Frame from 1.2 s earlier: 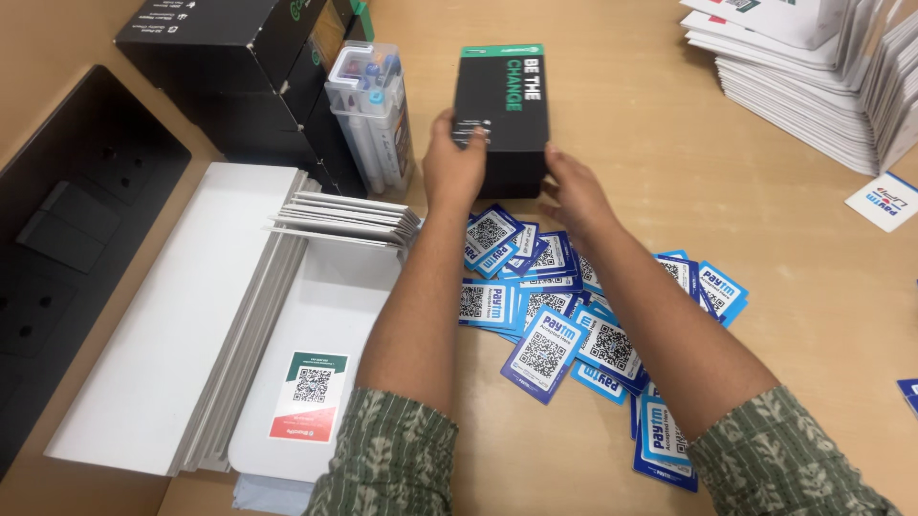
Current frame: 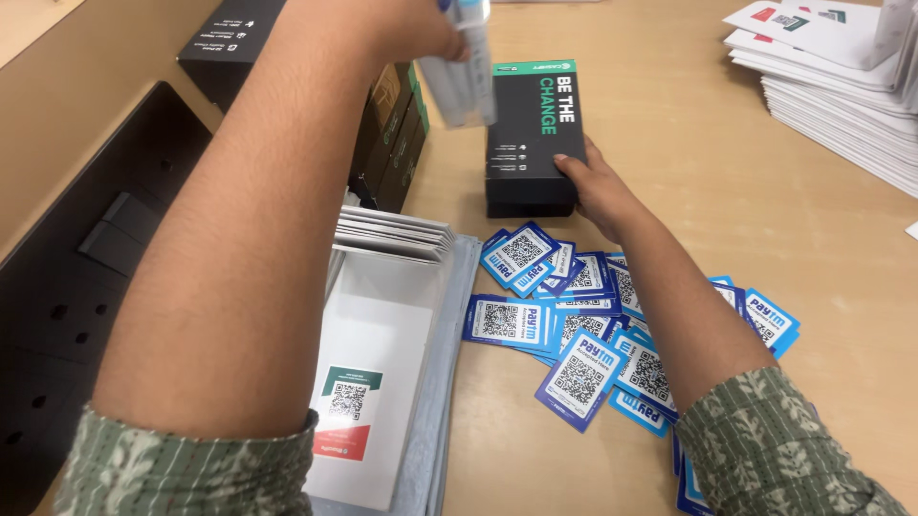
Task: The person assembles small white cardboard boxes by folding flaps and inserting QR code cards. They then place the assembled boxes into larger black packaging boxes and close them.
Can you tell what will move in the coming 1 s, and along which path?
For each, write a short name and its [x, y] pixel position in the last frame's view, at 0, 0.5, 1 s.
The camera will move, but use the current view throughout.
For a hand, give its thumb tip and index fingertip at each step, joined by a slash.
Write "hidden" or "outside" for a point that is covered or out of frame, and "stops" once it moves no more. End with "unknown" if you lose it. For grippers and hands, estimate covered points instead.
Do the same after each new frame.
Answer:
black "Be the Change" box: [534, 132] [445, 151] [444, 143]
clear plastic marker case: [459, 57] [452, 80] [398, 102]
left hand: [460, 55]/[442, 25] [456, 75]/[434, 36] [380, 111]/[374, 45]
right hand: [559, 158]/[570, 129] [462, 174]/[491, 152] [465, 179]/[491, 159]

